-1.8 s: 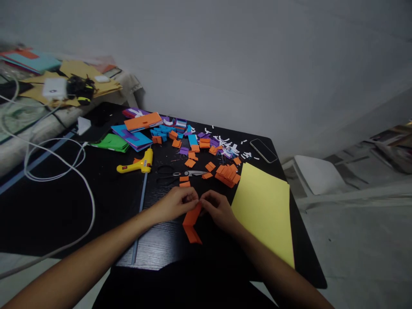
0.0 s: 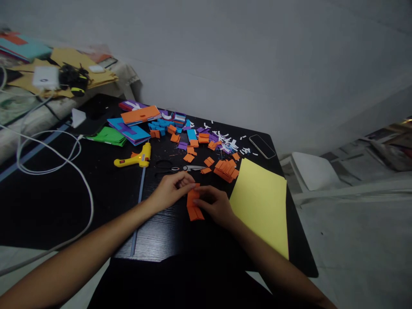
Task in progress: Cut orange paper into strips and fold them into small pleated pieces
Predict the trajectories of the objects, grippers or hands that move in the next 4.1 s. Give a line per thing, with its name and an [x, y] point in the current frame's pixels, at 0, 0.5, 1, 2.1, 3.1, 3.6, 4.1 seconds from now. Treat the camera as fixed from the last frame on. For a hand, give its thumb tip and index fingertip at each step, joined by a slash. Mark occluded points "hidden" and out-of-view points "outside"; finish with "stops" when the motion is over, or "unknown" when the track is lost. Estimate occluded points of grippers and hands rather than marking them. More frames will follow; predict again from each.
right hand: [193, 202]/[194, 191] [198, 193]/[198, 192] [199, 191]/[202, 185] [197, 194]/[200, 191] [199, 192]/[200, 190] stops

